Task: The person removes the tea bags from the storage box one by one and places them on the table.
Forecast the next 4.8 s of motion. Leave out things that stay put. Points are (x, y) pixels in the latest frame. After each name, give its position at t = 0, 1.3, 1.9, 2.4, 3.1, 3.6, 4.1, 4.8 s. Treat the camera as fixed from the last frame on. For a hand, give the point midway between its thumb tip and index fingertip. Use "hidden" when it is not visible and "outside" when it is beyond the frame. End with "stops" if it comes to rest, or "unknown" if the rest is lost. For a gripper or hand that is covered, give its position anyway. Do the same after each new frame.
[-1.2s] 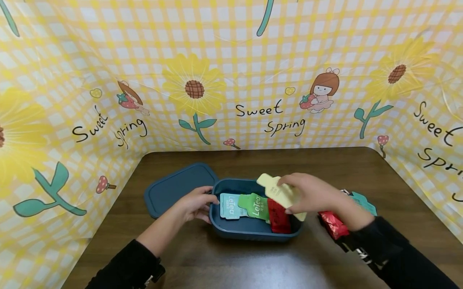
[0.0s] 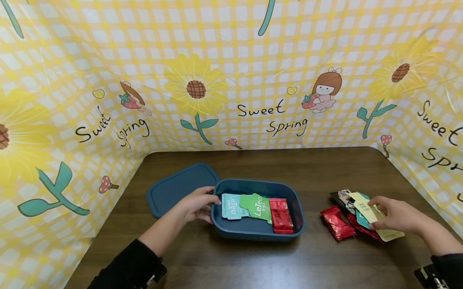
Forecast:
pale yellow tea sachet: (375, 217) (402, 224) stops
red foil tea packet: (281, 216) (281, 216) (277, 217) (276, 218) (300, 197) (352, 201) (371, 210) (374, 215)
right hand: (360, 213) (269, 201) (258, 215) (260, 218) (283, 197) (335, 200) (352, 205) (353, 207)

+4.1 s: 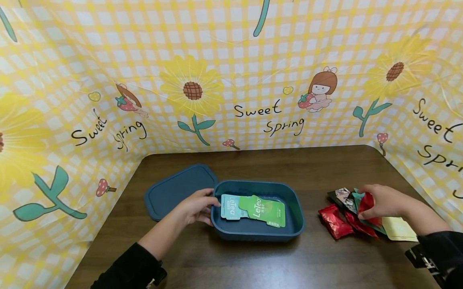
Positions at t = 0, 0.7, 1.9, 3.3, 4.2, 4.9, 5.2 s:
red foil tea packet: (368, 208) (371, 213) (376, 219) stops
green LeTea sachet: (263, 210) (263, 210) (262, 211) (283, 193) (370, 203) (374, 207) (377, 209)
right hand: (350, 203) (351, 206) (256, 207) (277, 196) (357, 203) (360, 207) unknown

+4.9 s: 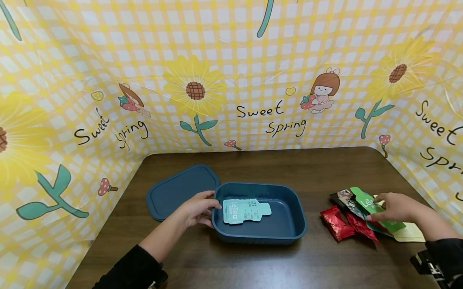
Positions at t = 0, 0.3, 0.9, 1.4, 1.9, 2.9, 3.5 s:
light blue LeTea sachet: (245, 211) (245, 211) (245, 211) (242, 212) (243, 214) (279, 196) hidden

